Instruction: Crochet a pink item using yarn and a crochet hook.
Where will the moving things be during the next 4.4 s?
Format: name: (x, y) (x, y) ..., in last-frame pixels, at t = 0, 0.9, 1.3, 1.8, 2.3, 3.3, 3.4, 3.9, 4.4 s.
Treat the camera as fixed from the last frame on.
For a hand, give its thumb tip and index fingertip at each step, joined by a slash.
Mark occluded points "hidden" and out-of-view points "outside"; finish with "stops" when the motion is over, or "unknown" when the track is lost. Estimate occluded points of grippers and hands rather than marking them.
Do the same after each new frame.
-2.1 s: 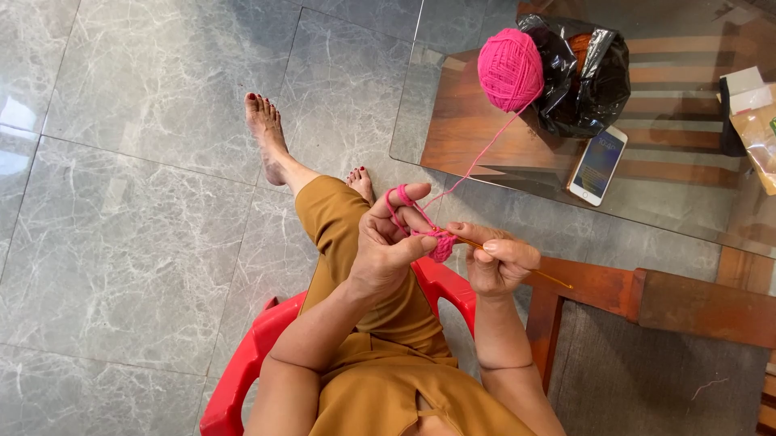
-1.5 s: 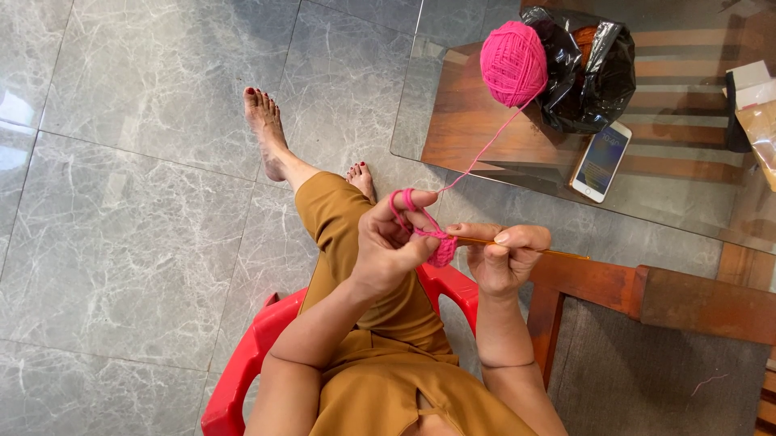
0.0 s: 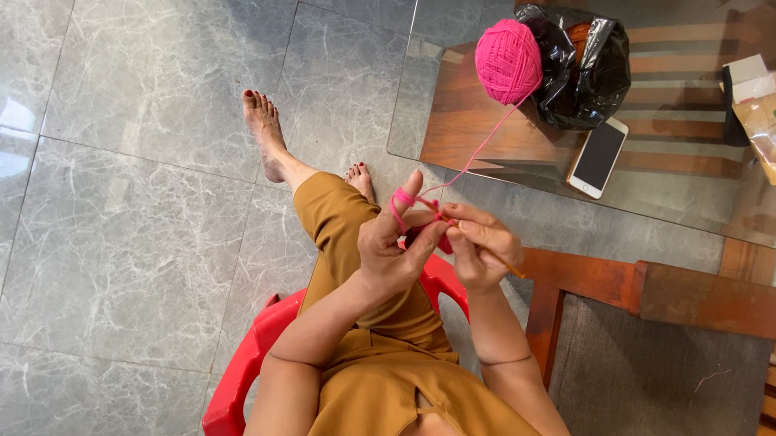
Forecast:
orange crochet hook: (480, 246) (500, 248) (494, 256) (499, 239) (483, 194) (546, 206) (535, 213) (458, 184) (441, 178)
pink crochet piece: (441, 236) (440, 230) (423, 234) (420, 239) (447, 214) (490, 248) (475, 259) (436, 231) (427, 222)
left hand: (444, 225)/(416, 173) (441, 221)/(421, 172) (435, 223)/(422, 177) (430, 230)/(425, 200) (439, 211)/(430, 180) (361, 213)/(333, 134) (399, 158)/(373, 160) (393, 188)/(371, 137) (394, 240)/(349, 128)
right hand: (447, 230)/(461, 229) (484, 239)/(489, 237) (475, 249)/(480, 242) (499, 243)/(500, 238) (486, 194)/(482, 192) (567, 207)/(554, 205) (555, 207)/(539, 207) (469, 179)/(461, 181) (448, 173)/(442, 174)

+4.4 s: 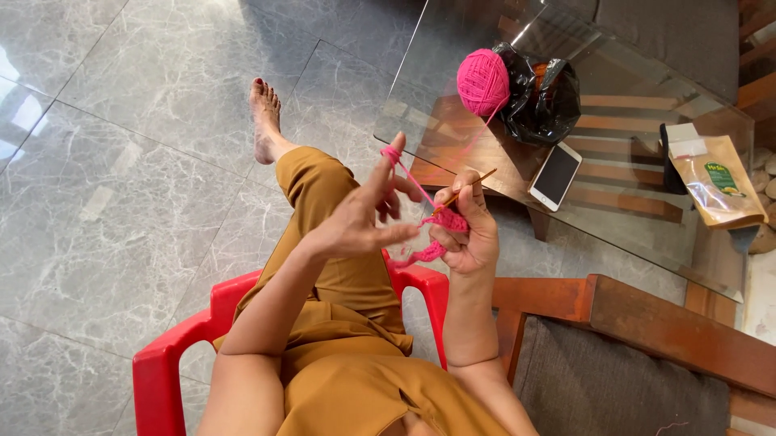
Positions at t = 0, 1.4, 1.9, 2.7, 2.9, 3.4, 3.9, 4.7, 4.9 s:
orange crochet hook: (461, 194) (475, 207) (486, 204) (485, 206) (489, 211) (487, 230) (457, 237) (495, 203) (495, 212)
pink crochet piece: (444, 230) (448, 219) (451, 222) (446, 233) (443, 233) (439, 224) (427, 207) (447, 219) (444, 219)
left hand: (417, 235)/(397, 136) (437, 225)/(415, 150) (442, 228)/(389, 129) (427, 238)/(393, 135) (423, 231)/(390, 131) (409, 206)/(372, 133) (413, 188)/(382, 146) (428, 197)/(396, 132) (421, 194)/(392, 133)
right hand: (467, 189)/(461, 190) (477, 208)/(471, 205) (486, 200)/(486, 198) (482, 207)/(481, 201) (480, 213)/(482, 207) (458, 215)/(463, 230) (437, 212)/(434, 226) (483, 196)/(484, 197) (480, 200)/(481, 204)

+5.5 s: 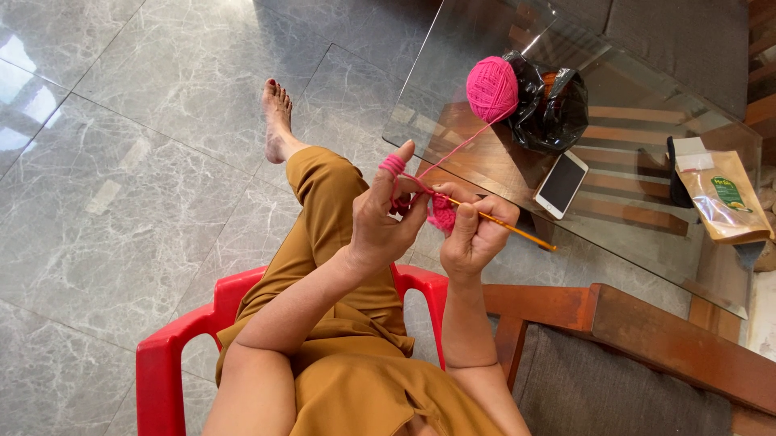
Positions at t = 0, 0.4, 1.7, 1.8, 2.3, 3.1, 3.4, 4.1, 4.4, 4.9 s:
orange crochet hook: (492, 220) (459, 234) (455, 238) (450, 239) (441, 233) (479, 236) (472, 242) (465, 196) (467, 201) (466, 226)
pink crochet piece: (441, 214) (431, 203) (427, 199) (425, 197) (422, 193) (435, 220) (434, 221) (443, 223) (446, 218) (443, 205)
left hand: (422, 195)/(409, 148) (420, 191)/(405, 149) (412, 186)/(404, 162) (411, 186)/(402, 161) (412, 189)/(411, 163) (427, 210)/(413, 143) (422, 206)/(413, 146) (437, 214)/(435, 155) (439, 212)/(428, 140) (434, 197)/(426, 154)
right hand: (471, 207)/(474, 209) (441, 211)/(440, 221) (434, 206)/(428, 217) (430, 205)/(423, 215) (422, 205)/(423, 207) (454, 223)/(461, 222) (446, 223)/(450, 232) (464, 195)/(462, 194) (462, 198)/(462, 198) (443, 207)/(452, 202)

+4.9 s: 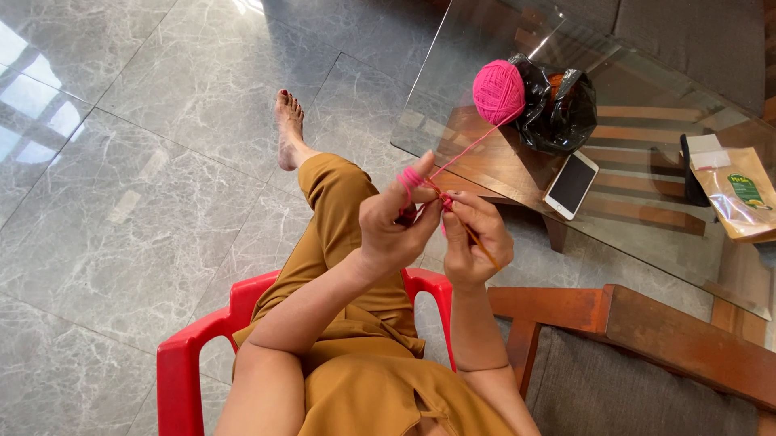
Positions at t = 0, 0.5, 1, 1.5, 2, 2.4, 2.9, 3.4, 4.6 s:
orange crochet hook: (468, 229) (500, 238) (495, 252) (509, 237) (515, 235) (514, 239) (518, 236) (489, 242) (482, 225)
pink crochet piece: (445, 208) (453, 233) (453, 231) (457, 238) (463, 236) (462, 237) (464, 235) (456, 223) (452, 217)
left hand: (436, 200)/(426, 159) (445, 214)/(431, 150) (448, 217)/(437, 162) (444, 219)/(435, 156) (448, 217)/(435, 160) (445, 214)/(445, 185) (450, 212)/(447, 194) (442, 200)/(436, 183) (452, 216)/(407, 138)
right hand: (445, 211)/(454, 205) (488, 232)/(484, 229) (485, 241)/(492, 233) (506, 235)/(507, 231) (511, 233)/(509, 228) (508, 236)/(507, 231) (513, 234)/(514, 228) (471, 230)/(480, 228) (462, 218)/(468, 210)

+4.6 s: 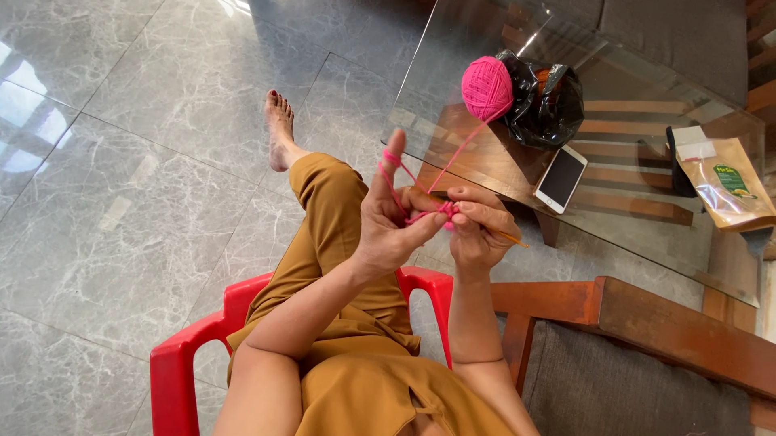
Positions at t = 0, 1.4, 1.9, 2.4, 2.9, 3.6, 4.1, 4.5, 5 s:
orange crochet hook: (477, 222) (467, 217) (468, 224) (466, 237) (463, 223) (466, 233) (464, 247) (496, 254) (506, 251)
pink crochet piece: (446, 214) (447, 227) (448, 250) (437, 260) (442, 238) (452, 226) (449, 236) (449, 236) (446, 242)
left hand: (447, 214)/(400, 136) (443, 223)/(391, 142) (364, 200)/(368, 213) (411, 257)/(419, 142) (443, 235)/(390, 127) (452, 230)/(392, 141) (452, 236)/(415, 151) (446, 235)/(412, 145) (443, 235)/(415, 145)
right hand: (456, 215)/(463, 208) (457, 218)/(460, 210) (467, 226)/(464, 224) (459, 243)/(458, 237) (458, 224)/(455, 218) (459, 232)/(462, 223) (452, 247)/(456, 243) (482, 257)/(484, 243) (498, 258)/(493, 245)

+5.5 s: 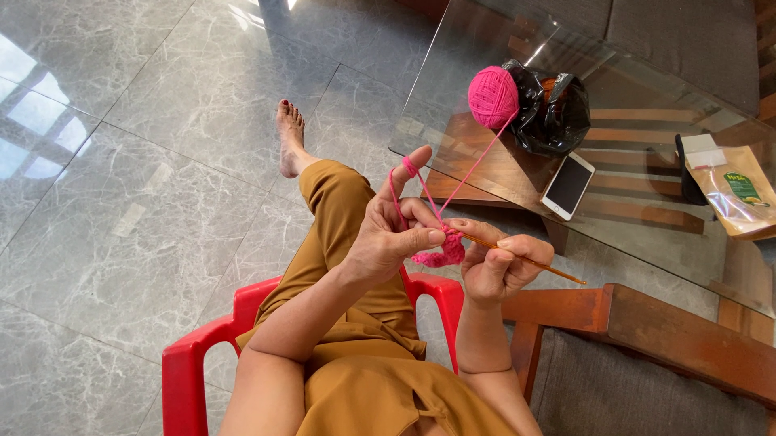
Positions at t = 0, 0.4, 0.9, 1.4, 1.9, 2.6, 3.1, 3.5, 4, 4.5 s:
orange crochet hook: (514, 254) (503, 224) (467, 239) (497, 246) (494, 260) (505, 264) (501, 270) (488, 265) (470, 250) (498, 254)
pink crochet piece: (446, 249) (452, 248) (457, 219) (446, 231) (446, 233) (453, 240) (446, 243) (449, 247) (454, 225) (449, 237)
left hand: (445, 240)/(422, 152) (447, 239)/(434, 155) (452, 218)/(410, 160) (446, 224)/(427, 155) (445, 224)/(420, 156) (450, 234)/(428, 169) (451, 231)/(444, 179) (448, 226)/(436, 169) (450, 225)/(429, 169) (447, 221)/(439, 175)
right hand: (510, 263)/(508, 251) (511, 225)/(500, 220) (452, 230)/(462, 229) (488, 244)/(489, 234) (488, 259)/(494, 250) (508, 270)/(509, 263) (486, 277)/(494, 263) (477, 269)/(481, 256) (454, 237)/(461, 236) (492, 253)/(493, 248)

